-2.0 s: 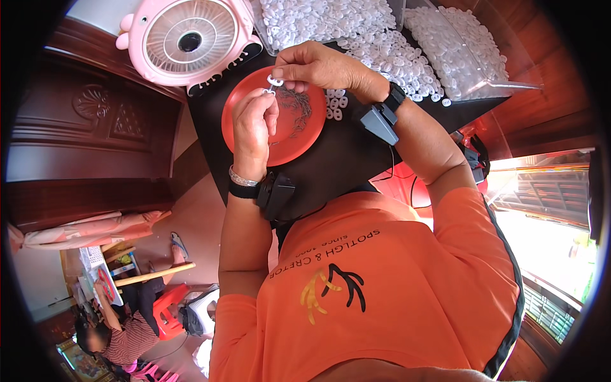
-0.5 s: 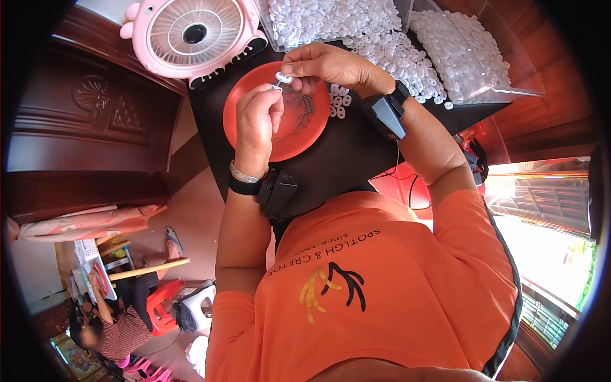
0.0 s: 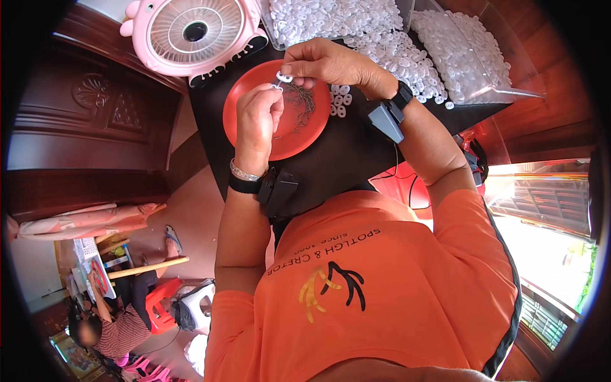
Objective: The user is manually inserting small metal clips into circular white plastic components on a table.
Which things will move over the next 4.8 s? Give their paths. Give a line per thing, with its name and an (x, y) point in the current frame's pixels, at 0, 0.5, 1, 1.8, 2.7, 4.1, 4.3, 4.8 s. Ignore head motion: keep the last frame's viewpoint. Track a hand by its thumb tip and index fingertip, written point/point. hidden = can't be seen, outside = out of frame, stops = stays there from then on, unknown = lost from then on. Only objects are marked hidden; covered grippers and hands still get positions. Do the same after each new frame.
white oval plastic shell: (284, 77) (284, 79) (278, 79) (268, 79) (271, 86) hidden hidden hidden
left hand: (276, 90)/(275, 110) (276, 91)/(274, 111) (279, 88)/(284, 105) (261, 82)/(281, 82) (257, 82)/(279, 83) (245, 80)/(265, 84) (240, 79)/(260, 84) (269, 78)/(283, 82)

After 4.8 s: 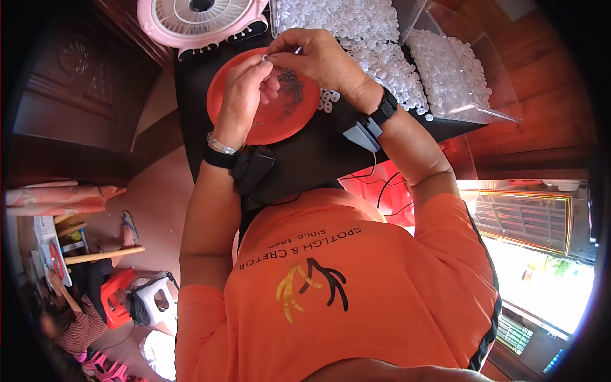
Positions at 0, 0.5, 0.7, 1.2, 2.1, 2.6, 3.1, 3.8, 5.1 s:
small white plastic insert: (264, 58) (260, 57) (257, 54) (221, 48) (265, 60) (276, 67) (278, 69) (280, 70) (267, 64)
small metal pin: hidden hidden hidden hidden (277, 52) (276, 62) (276, 65) (276, 66) (268, 58)
left hand: (266, 62)/(277, 69) (260, 60)/(273, 73) (247, 55)/(261, 68) (217, 50)/(230, 64) (265, 62)/(271, 78) (273, 69)/(272, 89) (274, 72)/(271, 92) (276, 72)/(271, 93) (265, 67)/(261, 85)
right hand: (273, 61)/(272, 55) (271, 59)/(267, 54) (270, 56)/(266, 50) (266, 119)/(268, 114) (286, 49)/(278, 50) (278, 57)/(279, 67) (279, 61)/(281, 69) (279, 62)/(283, 71) (317, 67)/(320, 62)

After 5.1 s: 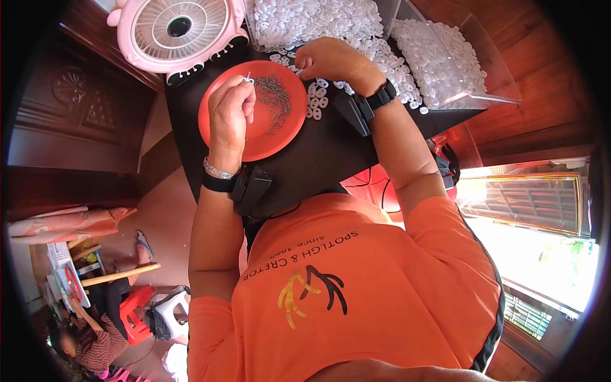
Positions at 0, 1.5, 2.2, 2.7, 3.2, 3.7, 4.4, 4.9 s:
white oval plastic shell: (299, 71) (258, 71) (253, 79) (250, 78) (253, 85) (254, 86) (251, 87) hidden
left hand: (247, 84)/(246, 102) (251, 85)/(254, 100) (254, 85)/(261, 98) (246, 83)/(259, 85) (242, 82)/(259, 84) (241, 82)/(258, 85) (237, 82)/(253, 88) (228, 82)/(245, 88)
right hand: (303, 74)/(306, 68) (265, 68)/(254, 66) (260, 76)/(255, 77) (259, 96)/(253, 77) (258, 96)/(254, 79) (253, 98)/(249, 78) (251, 95)/(246, 81) outside

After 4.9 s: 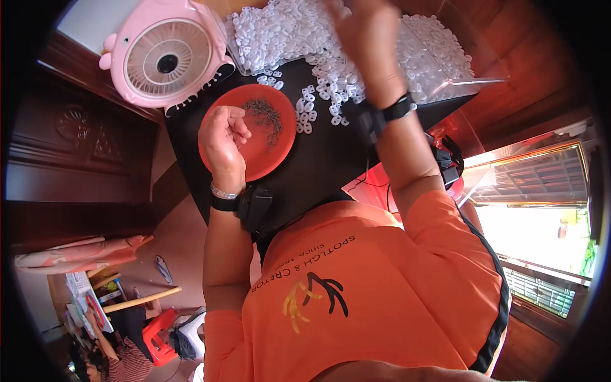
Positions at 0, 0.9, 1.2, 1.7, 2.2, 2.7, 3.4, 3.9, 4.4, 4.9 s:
small white plastic insert: hidden hidden (240, 100) (241, 100) (230, 104) (217, 103) (214, 103) (217, 103) (220, 104) (241, 104)
left hand: (221, 109)/(238, 112) (216, 104)/(233, 109) (230, 102)/(249, 112) (235, 104)/(248, 111) (226, 105)/(238, 112) (214, 104)/(224, 111) (212, 105)/(221, 112) (214, 104)/(222, 113) (217, 105)/(225, 113) (239, 105)/(248, 112)
right hand: (310, 12)/outside (283, 69)/(285, 68) (248, 99)/(248, 92) (248, 105)/(244, 98) (255, 106)/(248, 100) (260, 127)/(252, 123) (264, 116)/(256, 114) (262, 121)/(258, 114) (257, 106)/(256, 99) (248, 87)/(247, 92)

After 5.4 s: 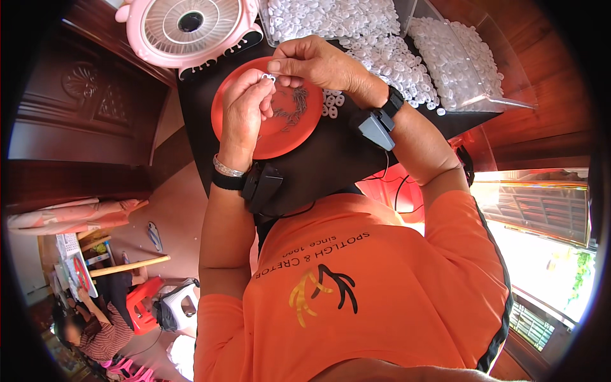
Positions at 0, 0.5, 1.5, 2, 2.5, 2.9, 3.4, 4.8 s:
small white plastic insert: (269, 77) (271, 80) (258, 76) (262, 75) (253, 73) (260, 76) (274, 78) (266, 78)
small metal pin: (268, 73) (268, 75) (260, 70) (262, 69) (254, 68) (260, 70) (273, 72) hidden
white oval plastic shell: hidden hidden hidden (279, 63) (265, 76) (274, 56) (270, 61) (264, 71)
left hand: (268, 78)/(273, 91) (271, 80)/(274, 94) (257, 76)/(262, 89) (256, 77)/(266, 85) (248, 75)/(258, 85) (255, 76)/(263, 87) (267, 78)/(277, 85) (264, 78)/(271, 89)
right hand: (269, 68)/(276, 78) (267, 72)/(277, 81) (308, 62)/(306, 56) (283, 61)/(276, 58) (275, 81)/(262, 73) (283, 55)/(273, 52) (278, 57)/(270, 56) (273, 70)/(269, 67)

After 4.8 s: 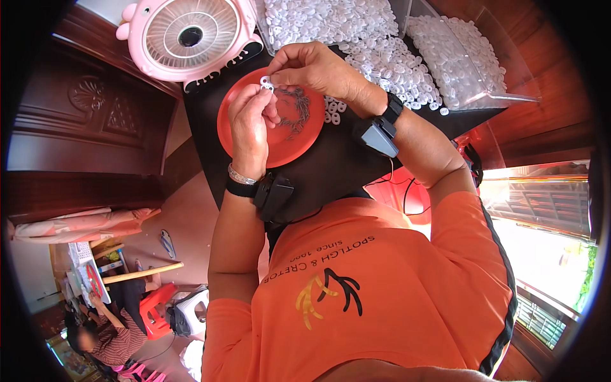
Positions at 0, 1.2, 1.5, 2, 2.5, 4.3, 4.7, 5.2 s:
small white plastic insert: hidden hidden hidden hidden hidden hidden (344, 68) (271, 79)
left hand: (265, 89)/(273, 99) (259, 88)/(273, 89) (260, 88)/(277, 89) (251, 90)/(275, 96) (250, 88)/(264, 80) (247, 84)/(260, 85) (249, 83)/(260, 86) (261, 82)/(278, 87)
right hand: (274, 80)/(270, 77) (272, 104)/(268, 84) (272, 100)/(265, 85) (264, 97)/(266, 91) (268, 98)/(255, 78) (350, 47)/(346, 41) (350, 73)/(345, 67) (280, 79)/(277, 72)

